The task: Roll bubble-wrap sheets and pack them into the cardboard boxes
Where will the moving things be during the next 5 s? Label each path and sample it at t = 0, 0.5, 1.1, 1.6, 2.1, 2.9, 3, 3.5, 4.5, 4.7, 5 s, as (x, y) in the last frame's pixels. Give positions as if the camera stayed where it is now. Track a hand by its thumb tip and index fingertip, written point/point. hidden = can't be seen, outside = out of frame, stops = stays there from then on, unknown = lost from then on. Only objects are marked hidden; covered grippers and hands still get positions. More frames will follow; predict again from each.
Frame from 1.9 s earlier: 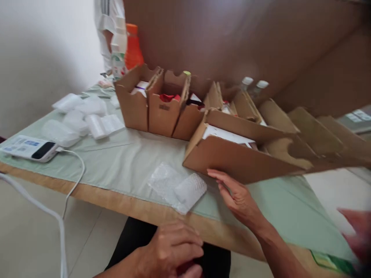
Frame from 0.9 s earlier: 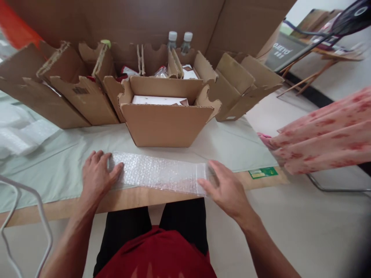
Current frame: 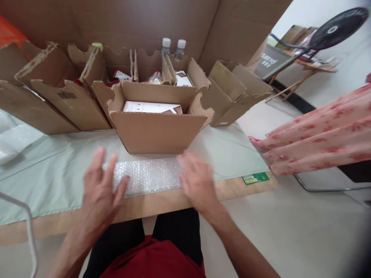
bubble-wrap sheet: (150, 175) (154, 175) (152, 176) (153, 176) (154, 175) (156, 184) (140, 197) (106, 179) (99, 172) stops
left hand: (124, 177)/(117, 154) (130, 182)/(130, 167) (100, 167)/(103, 168) (97, 197)/(106, 186) (135, 187)/(137, 170) (90, 177)/(91, 180) (75, 161)/(78, 161) (93, 144)/(89, 133) (82, 201)/(79, 183) (78, 202)/(79, 185) (82, 205)/(80, 192)
right hand: (180, 171)/(178, 157) (200, 173)/(201, 161) (207, 162)/(203, 162) (209, 184)/(200, 182) (180, 184)/(178, 167) (195, 185)/(196, 179) (177, 208)/(175, 186) (126, 247)/(121, 210) (111, 213)/(111, 188) (113, 215)/(100, 209) (107, 212)/(99, 206)

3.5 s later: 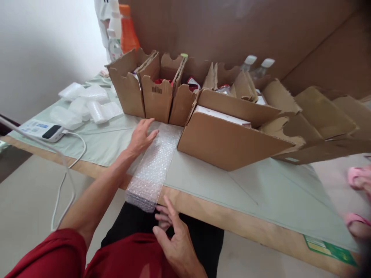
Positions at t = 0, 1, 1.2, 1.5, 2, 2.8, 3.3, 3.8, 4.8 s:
bubble-wrap sheet: (153, 164) (155, 156) (155, 157) (155, 157) (155, 155) (151, 159) (152, 160) (156, 166) (176, 192)
left hand: (155, 133)/(156, 123) (138, 173)/(139, 158) (136, 173)/(140, 160) (138, 176)/(140, 165) (132, 183)/(144, 176) (141, 179)/(144, 171) (144, 172)/(145, 163) (148, 165)/(148, 159) (169, 197)/(176, 184)
right hand: (156, 230)/(160, 196) (160, 194)/(164, 174) (157, 197)/(151, 186) (151, 192)/(147, 183) (153, 187)/(147, 181) (158, 186)/(150, 180) (156, 183)/(153, 174) (157, 182)/(155, 172) (181, 198)/(178, 191)

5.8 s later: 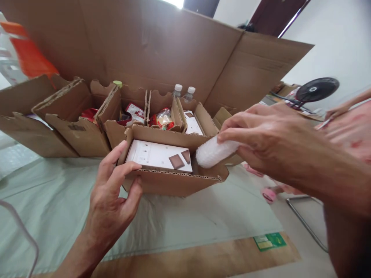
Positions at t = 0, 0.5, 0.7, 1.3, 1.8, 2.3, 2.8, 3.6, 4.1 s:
bubble-wrap sheet: (217, 151) (195, 163) (194, 163) (196, 158) (172, 136) (156, 157) (257, 230) (267, 226) (247, 202)
cardboard box with white carton inside: (171, 166) (171, 166) (171, 166) (165, 166) (116, 155) (72, 177) (212, 242) (244, 203) (241, 178)
left hand: (138, 175)/(142, 167) (139, 176)/(143, 167) (140, 176)/(143, 165) (140, 179)/(133, 161) (61, 188)/(62, 162) outside (172, 267)/(157, 212) (219, 216)/(207, 187) (220, 222)/(211, 193)
right hand: (218, 140)/(214, 149) (199, 158)/(196, 164) (200, 161)/(190, 162) (189, 186)/(191, 171) (165, 192)/(166, 165) (147, 233)/(147, 198) (257, 276)/(243, 252) (257, 244)/(255, 224) (236, 212)/(238, 207)

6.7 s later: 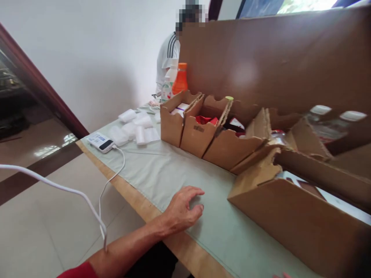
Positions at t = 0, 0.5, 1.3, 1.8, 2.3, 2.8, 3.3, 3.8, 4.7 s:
bubble-wrap sheet: (147, 136) (147, 136) (192, 209) (202, 217) (218, 233) (225, 244) (240, 260) (225, 245) (217, 239)
cardboard box with white carton inside: (307, 212) (307, 212) (307, 212) (307, 212) (307, 212) (307, 212) (286, 202) (311, 207) (311, 207)
left hand: (201, 209)/(206, 196) (199, 219)/(201, 212) (188, 267)/(198, 276) (188, 206)/(191, 195) (181, 195)/(179, 182) (183, 198)/(179, 192) (209, 204)/(208, 187) (199, 218)/(202, 208) (176, 213)/(181, 195)

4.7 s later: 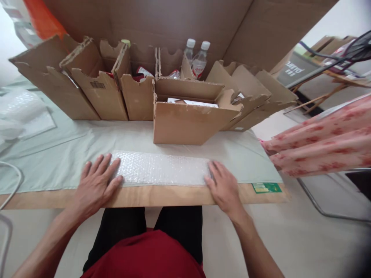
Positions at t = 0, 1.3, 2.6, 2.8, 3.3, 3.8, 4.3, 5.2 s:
bubble-wrap sheet: (159, 169) (146, 181) (134, 158) (131, 159) (132, 160) (134, 165) (139, 167) (141, 176)
left hand: (119, 175)/(120, 159) (109, 129)/(117, 123) (130, 196)/(129, 182) (126, 193)/(130, 185) (127, 190)/(128, 180) (128, 189)/(129, 178) (127, 189)/(129, 175) (141, 175)/(145, 166)
right hand: (206, 175)/(206, 163) (175, 202)/(169, 180) (147, 189)/(140, 189) (145, 183)/(139, 181) (146, 184)/(138, 184) (144, 185)/(138, 180) (146, 182)/(141, 179) (153, 183)/(152, 171)

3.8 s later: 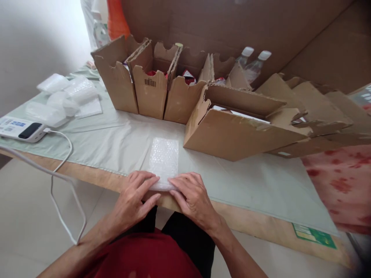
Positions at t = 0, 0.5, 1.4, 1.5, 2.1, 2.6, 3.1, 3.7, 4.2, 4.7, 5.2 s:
bubble-wrap sheet: (163, 164) (167, 168) (170, 178) (179, 179) (359, 155) (230, 105) (212, 112) (205, 119) (205, 119) (247, 104) (203, 141)
cardboard box with white carton inside: (239, 126) (239, 126) (239, 126) (239, 126) (239, 126) (243, 129) (245, 127) (254, 126) (256, 141) outside (263, 152)
left hand: (156, 187)/(160, 177) (155, 187)/(161, 174) (178, 179)/(179, 170) (187, 182)/(186, 172) (235, 117)/(247, 94) (218, 129)/(224, 123) (216, 127)/(221, 122) (211, 134)/(199, 107) (219, 143)/(206, 116) (267, 142)/(249, 90) (224, 173)/(201, 134)
right hand: (172, 188)/(166, 181) (175, 186)/(170, 182) (185, 190)/(184, 178) (194, 196)/(191, 176) outside/(368, 156) (247, 90)/(244, 98) (218, 106)/(216, 113) (344, 127)/(321, 132) (291, 163)/(282, 153) outside (330, 165)/(307, 150)

